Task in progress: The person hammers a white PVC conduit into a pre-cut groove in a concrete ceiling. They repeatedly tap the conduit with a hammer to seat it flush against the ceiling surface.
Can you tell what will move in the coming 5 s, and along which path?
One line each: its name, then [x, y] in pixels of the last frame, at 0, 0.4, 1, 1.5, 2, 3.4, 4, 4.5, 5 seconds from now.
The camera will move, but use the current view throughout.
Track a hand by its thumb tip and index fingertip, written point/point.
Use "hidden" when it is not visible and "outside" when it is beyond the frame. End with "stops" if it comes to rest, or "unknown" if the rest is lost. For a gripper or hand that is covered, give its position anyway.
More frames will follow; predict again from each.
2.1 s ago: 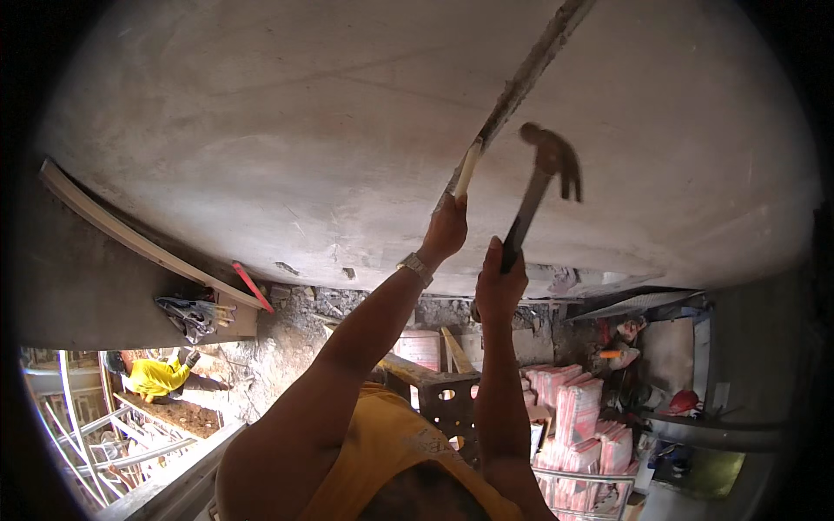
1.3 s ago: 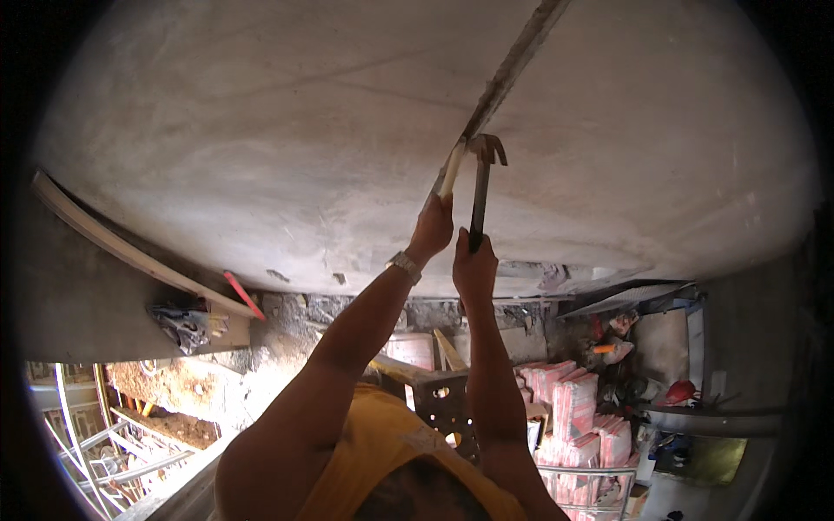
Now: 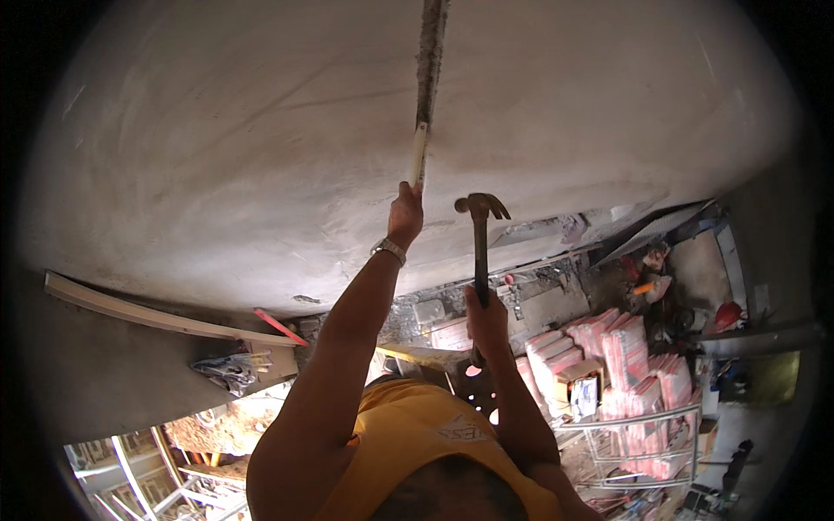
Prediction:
claw hammer: [481, 260] [505, 287] [508, 286] [484, 252] [431, 216] [478, 257] [496, 235] [498, 200] [473, 175]
short white PVC pipe with nail: [418, 159] [408, 156] [414, 169] [397, 172] [390, 166] [420, 183] [421, 168] [428, 162] [430, 157]
left hand: [418, 184]/[411, 192] [410, 185]/[403, 191] [410, 198]/[406, 201] [388, 198]/[380, 201] [379, 193]/[369, 197] [412, 205]/[403, 214] [417, 195]/[412, 205] [425, 189]/[421, 200] [427, 182]/[424, 195]
right hand: [468, 291]/[469, 304] [486, 321]/[487, 335] [490, 316]/[491, 331] [463, 281]/[465, 282] [417, 219]/[415, 233] [458, 275]/[461, 290] [462, 254]/[469, 264] [460, 211]/[467, 222] [450, 196]/[458, 209]

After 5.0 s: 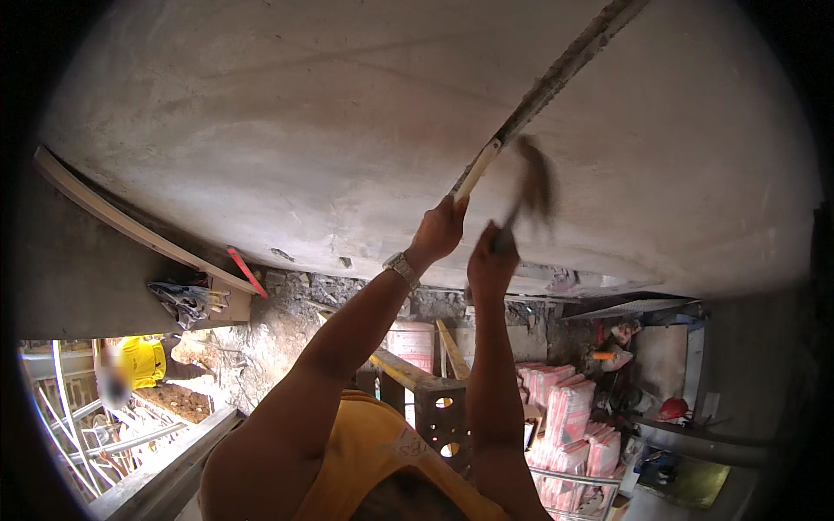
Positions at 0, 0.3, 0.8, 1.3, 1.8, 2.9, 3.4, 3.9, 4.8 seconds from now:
claw hammer: [515, 212] [545, 244] [502, 296] [496, 213] [506, 242] [497, 371] [516, 424] [483, 421] [354, 327]
short white PVC pipe with nail: [476, 173] [474, 173] [466, 174] [470, 177] [470, 175] [408, 327] [436, 380] [436, 374] [434, 313]
left hand: [463, 197]/[453, 208] [464, 198]/[453, 210] [459, 200]/[450, 203] [461, 201]/[452, 208] [461, 206]/[451, 211] [386, 350]/[382, 346] [411, 394]/[406, 383] [408, 387]/[408, 372] [392, 328]/[404, 311]
right hand: [485, 224]/[485, 238] [484, 229]/[483, 242] [476, 304]/[473, 323] [481, 220]/[482, 232] [477, 257]/[477, 273] [481, 384]/[478, 399] [489, 440]/[489, 441] [463, 436]/[465, 436] [440, 307]/[444, 308]

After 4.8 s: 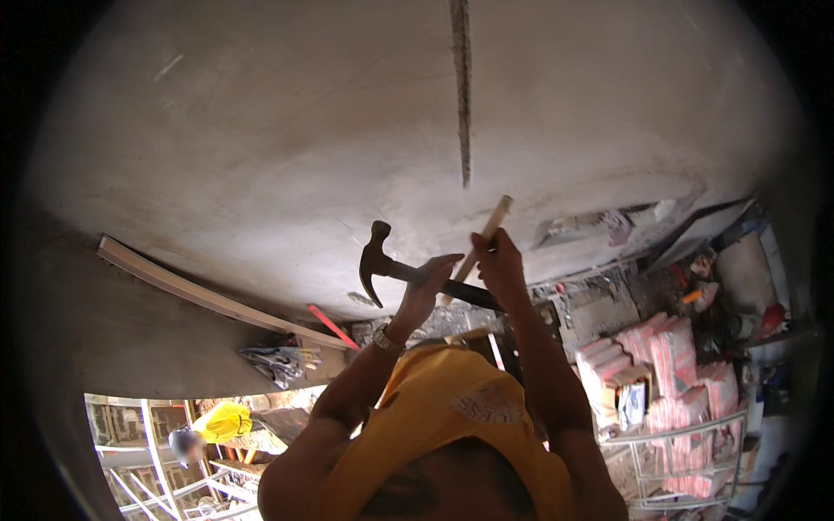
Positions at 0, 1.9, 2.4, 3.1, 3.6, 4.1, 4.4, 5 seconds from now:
claw hammer: [414, 275] [319, 26] [291, 31] [261, 38] [268, 25] [271, 20] [271, 18] [447, 156]
short white PVC pipe with nail: [477, 246] [470, 110] [470, 116] [450, 113] stops
left hand: [444, 263]/[452, 252] outside unknown
right hand: [478, 236]/[485, 241] [459, 135]/[467, 126] [475, 140]/[477, 123] [444, 146]/[459, 136] [437, 150]/[453, 137] [432, 158]/[452, 140] [433, 160]/[450, 143] [421, 184]/[433, 170]

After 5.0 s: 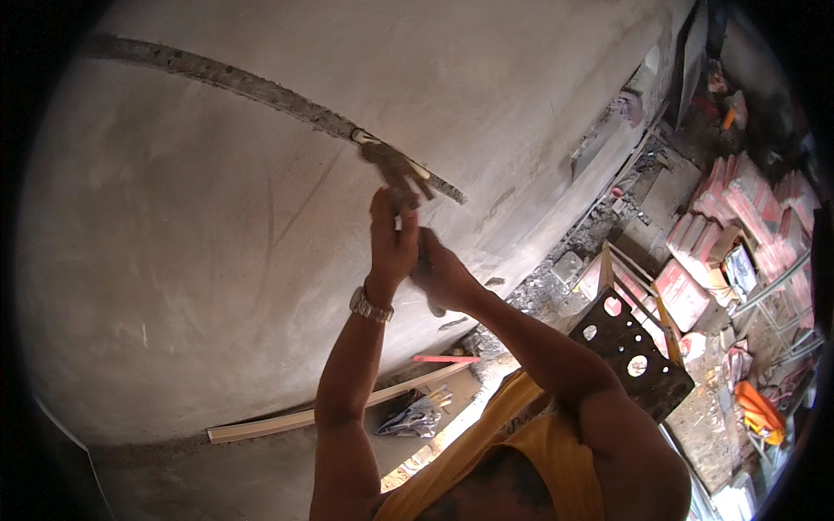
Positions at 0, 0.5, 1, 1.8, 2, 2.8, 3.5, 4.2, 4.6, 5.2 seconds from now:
claw hammer: [413, 221] [449, 242] [448, 236] [442, 225] [451, 237] [504, 296] [607, 271] [641, 263] [644, 269] [654, 271]
short white PVC pipe with nail: [395, 154] [391, 158] [389, 159] [391, 153] [394, 160] [441, 220] [463, 391] [506, 372] [569, 310] [589, 299]
left hand: [411, 211]/[409, 200] [375, 142]/[370, 134] [375, 141]/[370, 137] [376, 135]/[373, 132] [375, 137]/[371, 135] [406, 210]/[406, 204] [414, 369]/[426, 359] [510, 382]/[503, 380] [565, 329]/[550, 308] [598, 327]/[590, 301]
right hand: [410, 269]/[412, 241] [439, 248]/[441, 263] [433, 240]/[433, 254] [431, 233]/[434, 250] [436, 238]/[439, 256] [494, 305]/[499, 317] [608, 294]/[617, 283] [633, 280]/[643, 276] [636, 286]/[642, 287] [645, 295]/[652, 298]

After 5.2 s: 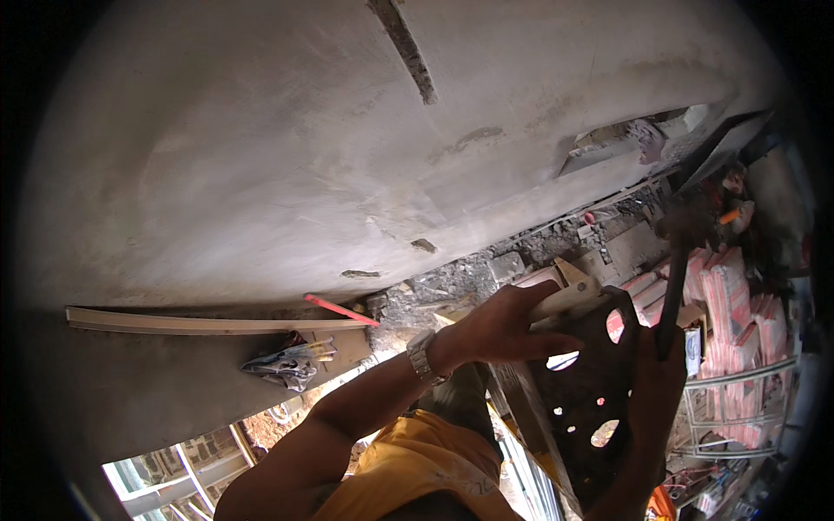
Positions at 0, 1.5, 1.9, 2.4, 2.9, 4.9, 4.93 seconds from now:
claw hammer: [672, 300] [680, 297] [680, 281] [673, 267] [685, 279] [577, 117] [551, 99]
short white PVC pipe with nail: [558, 301] [575, 289] [514, 246] [403, 344] [418, 255] [452, 107] [451, 105]
left hand: [572, 349]/[568, 303] [582, 329]/[577, 298] [519, 270]/[513, 255] [412, 359]/[412, 362] [412, 280]/[415, 284] [456, 137]/[449, 147] [457, 137]/[450, 147]
right hand: [651, 328]/[652, 337] [660, 321]/[660, 328] [659, 299]/[667, 299] [654, 287]/[657, 288] [667, 296]/[674, 291] [514, 103]/[522, 106] [514, 101]/[523, 105]

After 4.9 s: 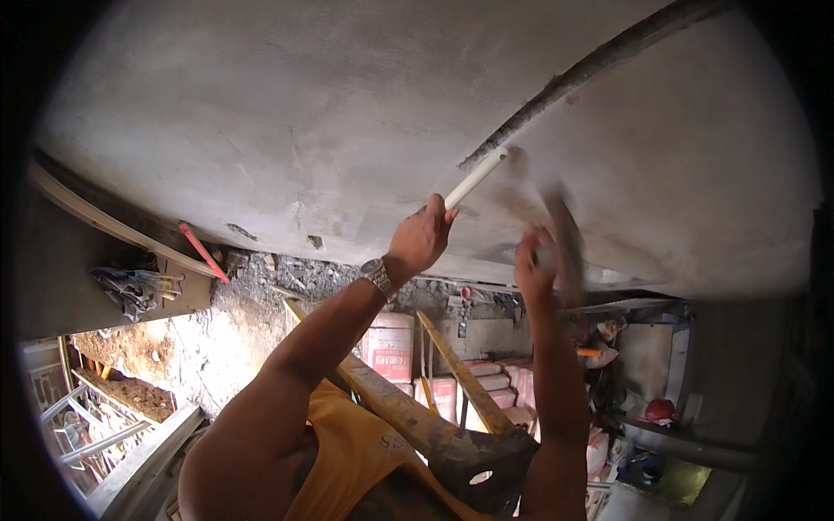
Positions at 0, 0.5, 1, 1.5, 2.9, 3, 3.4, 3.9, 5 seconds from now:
claw hammer: [554, 247] [536, 224] [573, 285] [526, 219] [550, 273] [556, 283] [492, 235] [552, 285] [542, 238]
short white PVC pipe with nail: [470, 182] [468, 182] [474, 181] [471, 176] [447, 181] [447, 182] [452, 184] [460, 185] [474, 200]
left hand: [453, 214]/[437, 215] [453, 210]/[437, 212] [462, 212]/[446, 218] [459, 209]/[444, 213] [431, 211]/[416, 210] [432, 210]/[417, 210] [444, 214]/[431, 218] [452, 215]/[440, 223] [452, 237]/[437, 233]
right hand: [526, 227]/[526, 231] [519, 227]/[523, 248] [530, 228]/[529, 243] [512, 221]/[516, 246] [517, 255]/[518, 271] [521, 258]/[521, 276] [490, 248]/[496, 254] [514, 236]/[517, 247] [516, 254]/[515, 269]

